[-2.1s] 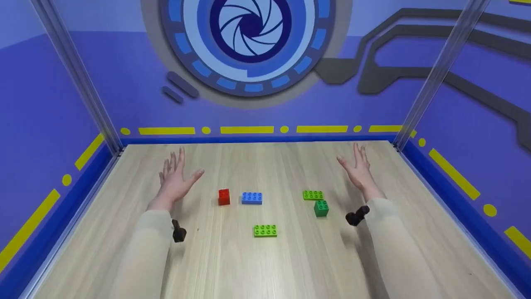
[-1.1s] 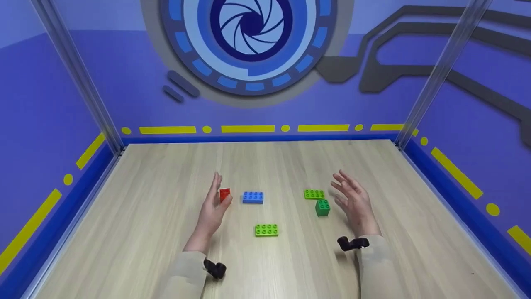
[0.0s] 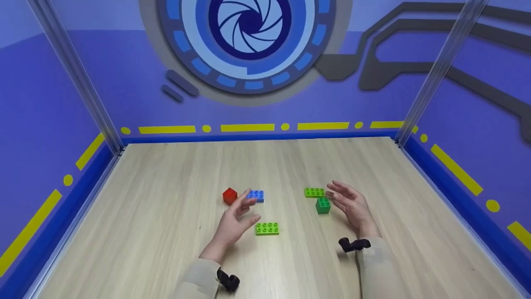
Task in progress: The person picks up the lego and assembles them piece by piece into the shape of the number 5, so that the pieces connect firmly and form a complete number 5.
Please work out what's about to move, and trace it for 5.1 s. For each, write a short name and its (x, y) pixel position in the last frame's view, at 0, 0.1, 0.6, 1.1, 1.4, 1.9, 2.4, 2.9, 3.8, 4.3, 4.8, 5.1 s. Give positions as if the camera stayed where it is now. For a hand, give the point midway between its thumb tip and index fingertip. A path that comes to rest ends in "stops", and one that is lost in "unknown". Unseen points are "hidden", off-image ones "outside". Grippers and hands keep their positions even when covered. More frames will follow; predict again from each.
dark green square brick: (323, 206) (323, 206) (323, 206) (323, 206) (323, 206) (323, 205) (316, 200) (294, 205) (274, 220) stops
left hand: (258, 205) (260, 208) (267, 222) (268, 229) stops
right hand: (335, 191) (334, 192) (331, 198) (328, 204) (327, 206) (328, 205) (320, 200) (298, 207) (279, 221) stops

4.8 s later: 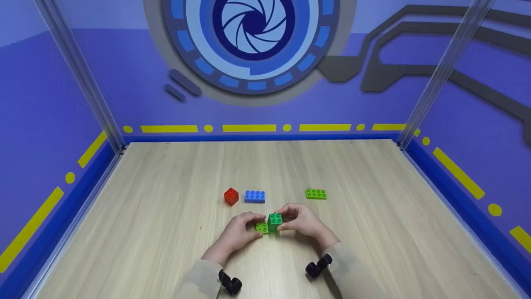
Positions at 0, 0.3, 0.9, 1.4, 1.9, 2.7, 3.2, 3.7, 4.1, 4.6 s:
left hand: (268, 228) (268, 228) (268, 229) (267, 228) (268, 228) (268, 227) (268, 228) (267, 220) (261, 210) (258, 198)

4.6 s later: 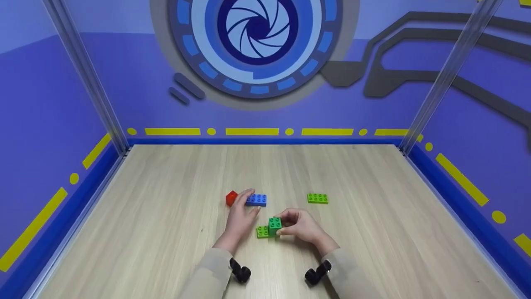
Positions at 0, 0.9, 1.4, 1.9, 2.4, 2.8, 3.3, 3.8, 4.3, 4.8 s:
blue rectangular brick: (256, 200) (260, 202) (261, 205) (257, 205) (259, 207) (265, 213) (269, 218) stops
left hand: (260, 201) (261, 205) (260, 205) (256, 208) (257, 210) (262, 214) (266, 218) unknown

